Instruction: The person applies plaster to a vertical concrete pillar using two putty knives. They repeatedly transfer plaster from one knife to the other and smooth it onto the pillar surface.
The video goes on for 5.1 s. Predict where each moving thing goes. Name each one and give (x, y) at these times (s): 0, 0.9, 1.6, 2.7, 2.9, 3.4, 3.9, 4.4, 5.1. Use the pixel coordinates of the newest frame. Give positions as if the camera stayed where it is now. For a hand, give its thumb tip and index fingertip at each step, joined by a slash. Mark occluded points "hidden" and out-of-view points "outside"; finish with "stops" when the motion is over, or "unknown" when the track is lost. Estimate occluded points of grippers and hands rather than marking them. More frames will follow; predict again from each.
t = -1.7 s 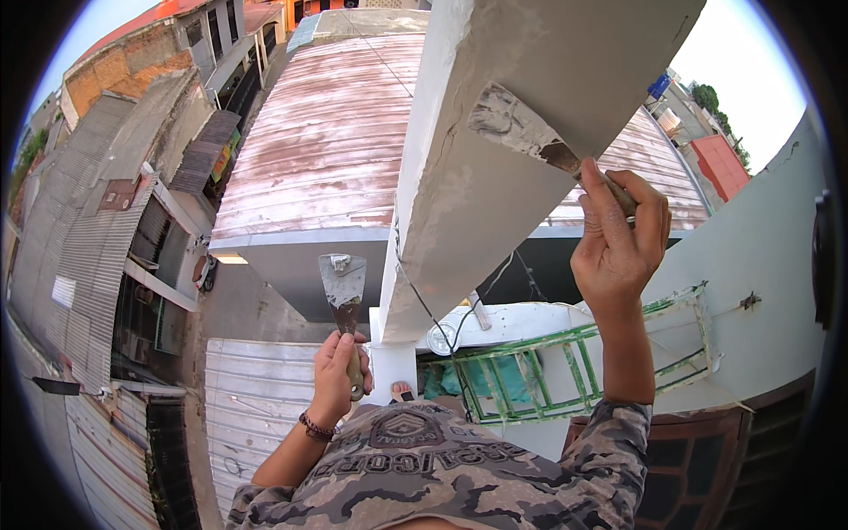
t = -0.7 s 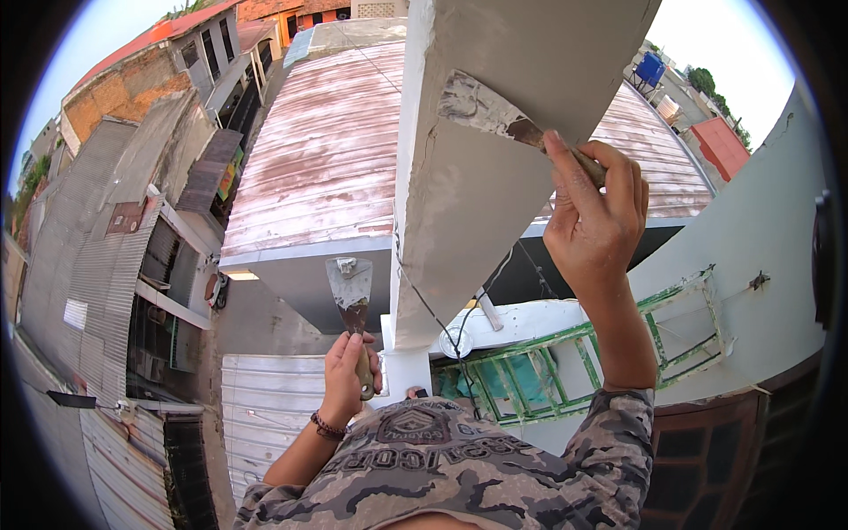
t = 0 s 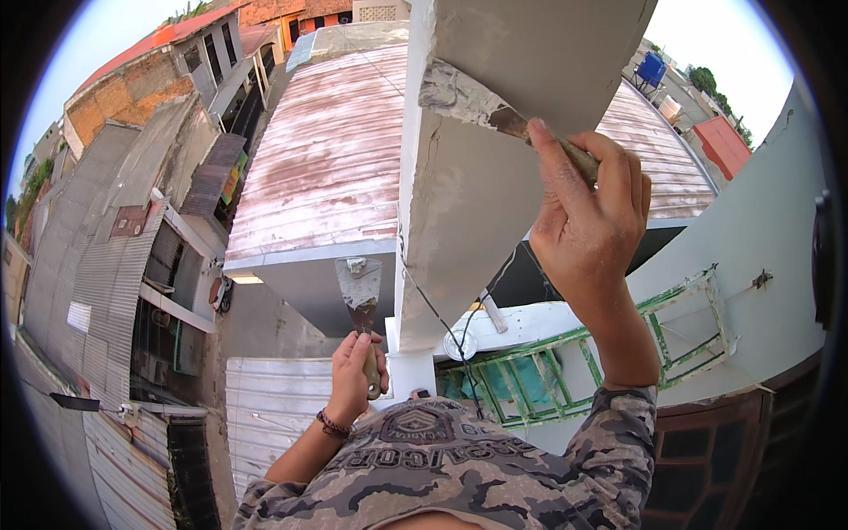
wide-bladed putty knife: (363, 314) (360, 322) hidden (362, 330) (373, 356) (369, 371) (355, 360) (359, 356) (345, 409)
narrow putty knife with wooden handle: (506, 121) (547, 128) (529, 179) (488, 300) (481, 316) (502, 175) (522, 166) (474, 282) (419, 365)
right hand: (567, 185)/(542, 129) (587, 188)/(572, 137) (555, 222)/(564, 185) (510, 324)/(476, 308) (499, 337)/(473, 325) (514, 195)/(521, 172) (537, 184)/(540, 167) (499, 291)/(464, 296) (432, 378)/(422, 375)

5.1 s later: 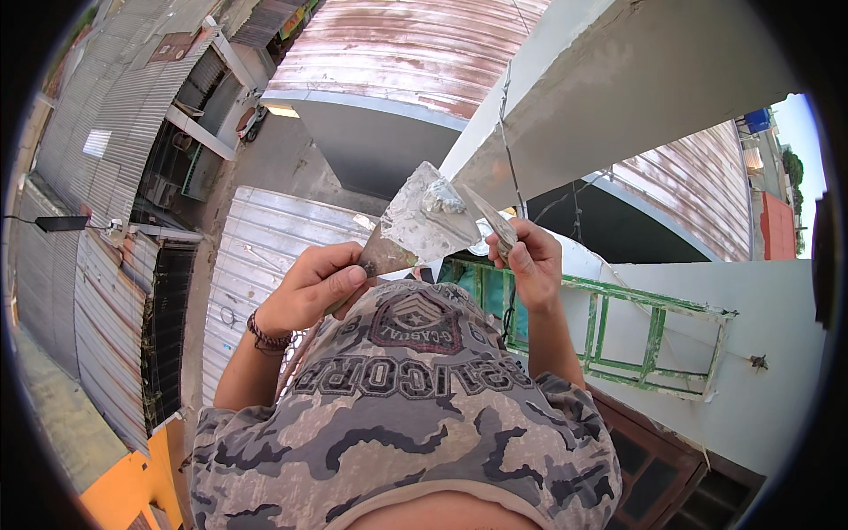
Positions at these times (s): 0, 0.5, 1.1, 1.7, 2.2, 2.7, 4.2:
wide-bladed putty knife: (390, 248) (400, 226) (462, 202) (465, 162) (455, 191) (430, 193) (455, 208)
narrow putty knife with wooden handle: (498, 227) (533, 241) (577, 270) (559, 249) (572, 267) (550, 286) (533, 240)
left hand: (363, 268)/(368, 288) (371, 253)/(379, 268) (439, 237)/(448, 239) (446, 224)/(457, 182) (418, 208)/(447, 177) (380, 170)/(435, 155) (439, 272)/(452, 231)
right hand: (512, 247)/(492, 240) (538, 255)/(528, 252) (592, 289)/(550, 276) (580, 284)/(550, 264) (606, 285)/(564, 293) (584, 299)/(541, 307) (553, 273)/(520, 259)

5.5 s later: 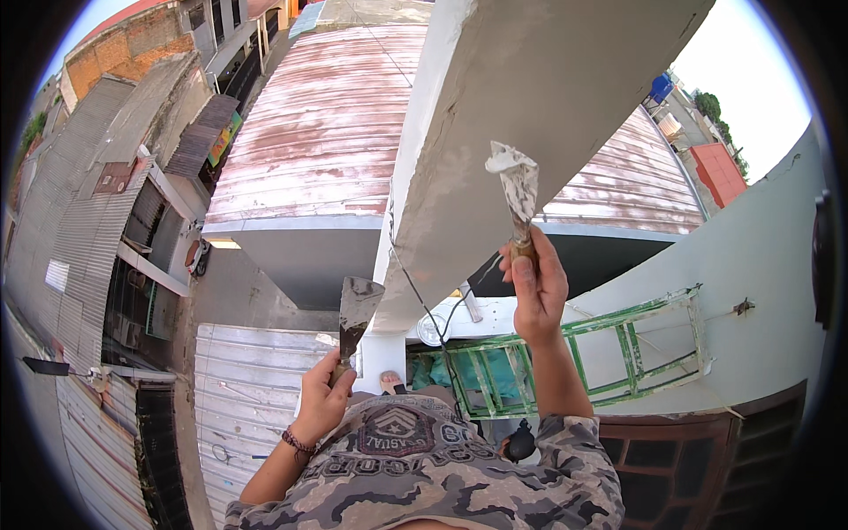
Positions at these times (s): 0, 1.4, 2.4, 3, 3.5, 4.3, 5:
wide-bladed putty knife: (351, 331) (358, 318) (389, 355) (376, 386) (377, 362) (388, 379) (386, 366)
narrow putty knife with wooden handle: (521, 219) (522, 200) (495, 321) (499, 341) (523, 326) (492, 360) (483, 351)
left hand: (354, 374)/(352, 350) (362, 356)/(362, 333) (368, 393)/(383, 377) (348, 415)/(366, 400) (351, 395)/(368, 384) (357, 407)/(377, 397) (361, 397)/(379, 390)
right hand: (517, 262)/(518, 223) (528, 262)/(549, 217) (501, 331)/(495, 308) (535, 334)/(516, 323) (528, 357)/(517, 327) (505, 376)/(494, 356) (497, 380)/(478, 346)

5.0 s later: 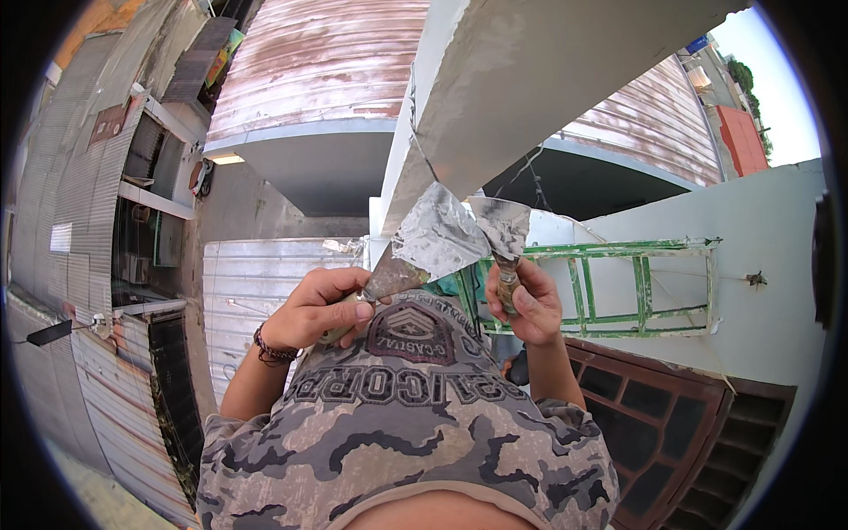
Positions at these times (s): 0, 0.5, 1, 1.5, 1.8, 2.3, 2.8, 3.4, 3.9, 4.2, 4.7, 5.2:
wide-bladed putty knife: (396, 270) (382, 271) (379, 259) (381, 262) (386, 264) (360, 201) (392, 197) (390, 193) (379, 196) (371, 198) stops
narrow putty knife with wooden handle: (506, 258) (487, 266) (509, 248) (486, 257) (485, 267) (603, 94) (553, 56) (529, 82) (571, 84) (544, 117) (545, 51) (513, 88)
left hand: (367, 307)/(387, 298) (351, 308)/(370, 295) (350, 299)/(366, 288) (357, 303)/(371, 289) (356, 307)/(372, 290) (356, 243)/(366, 227) (390, 234)/(398, 219) (388, 230)/(396, 215) (378, 230)/(386, 216) (370, 232)/(378, 218) stops
right hand: (520, 294)/(501, 252) (497, 298)/(488, 264) (524, 284)/(507, 248) (505, 294)/(493, 266) (502, 289)/(498, 260) (587, 162)/(623, 107) (518, 113)/(557, 65) (502, 153)/(533, 100) (546, 133)/(580, 90) (535, 173)/(562, 124) (532, 127)/(556, 69) (492, 160)/(515, 101)

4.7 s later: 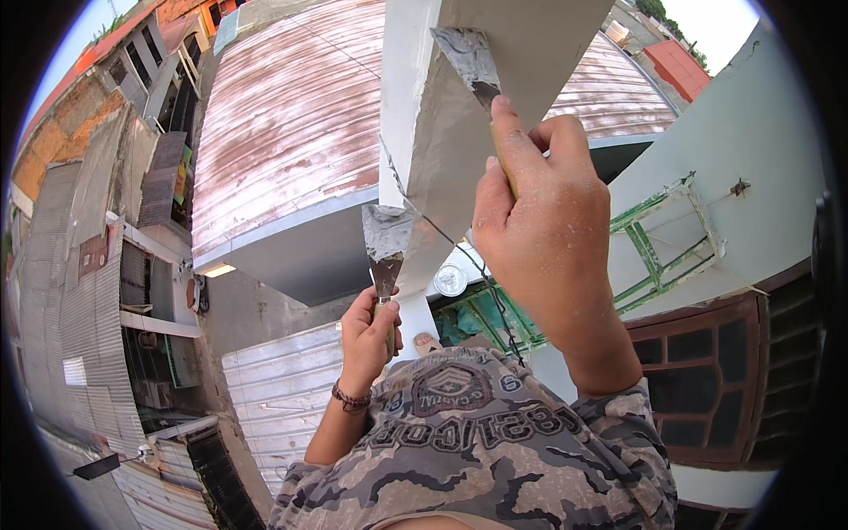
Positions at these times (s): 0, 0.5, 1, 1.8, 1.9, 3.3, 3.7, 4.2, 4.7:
narrow putty knife with wooden handle: (489, 99) (473, 137) (503, 111) (466, 147) (463, 159) (465, 106) (459, 116) (420, 173) (486, 198)
right hand: (501, 167)/(503, 111) (477, 205)/(479, 148) (510, 171)/(518, 113) (477, 208)/(475, 155) (477, 213)/(477, 160) (486, 140)/(483, 104) (477, 146)/(478, 112) (445, 200)/(439, 166) (524, 220)/(493, 196)

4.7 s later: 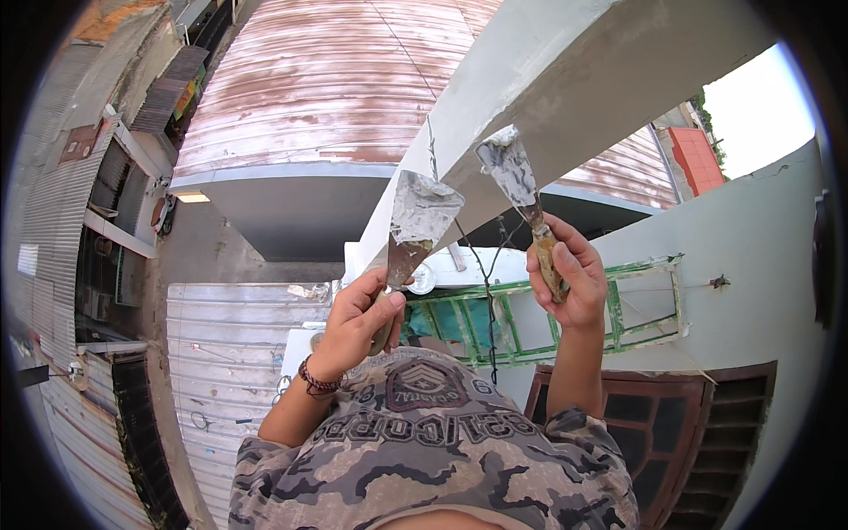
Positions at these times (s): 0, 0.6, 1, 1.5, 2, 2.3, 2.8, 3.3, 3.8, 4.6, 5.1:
wide-bladed putty knife: (407, 254) (415, 306) (344, 283) (276, 161) (266, 203) (259, 197) (257, 204) (260, 209) (262, 216) (254, 243) (327, 259)
narrow putty knife with wooden handle: (531, 213) (512, 250) (477, 235) (398, 198) (391, 212) (389, 210) (386, 212) (406, 215) (400, 245) (433, 232) (481, 234)
left hand: (400, 293)/(411, 280) (397, 348)/(403, 336) (366, 330)/(355, 314) (334, 169)/(301, 178) (325, 223)/(291, 221) (322, 218)/(287, 211) (313, 222)/(284, 211) (326, 239)/(291, 222) (336, 256)/(302, 237) (299, 274)/(287, 247) (353, 313)/(337, 286)
right hand: (560, 246)/(537, 214) (541, 264)/(517, 246) (508, 248)/(481, 232) (429, 216)/(405, 200) (429, 219)/(395, 213) (422, 217)/(393, 212) (421, 217)/(387, 216) (435, 219)/(399, 224) (433, 259)/(404, 247) (471, 239)/(433, 235) (516, 260)/(488, 225)

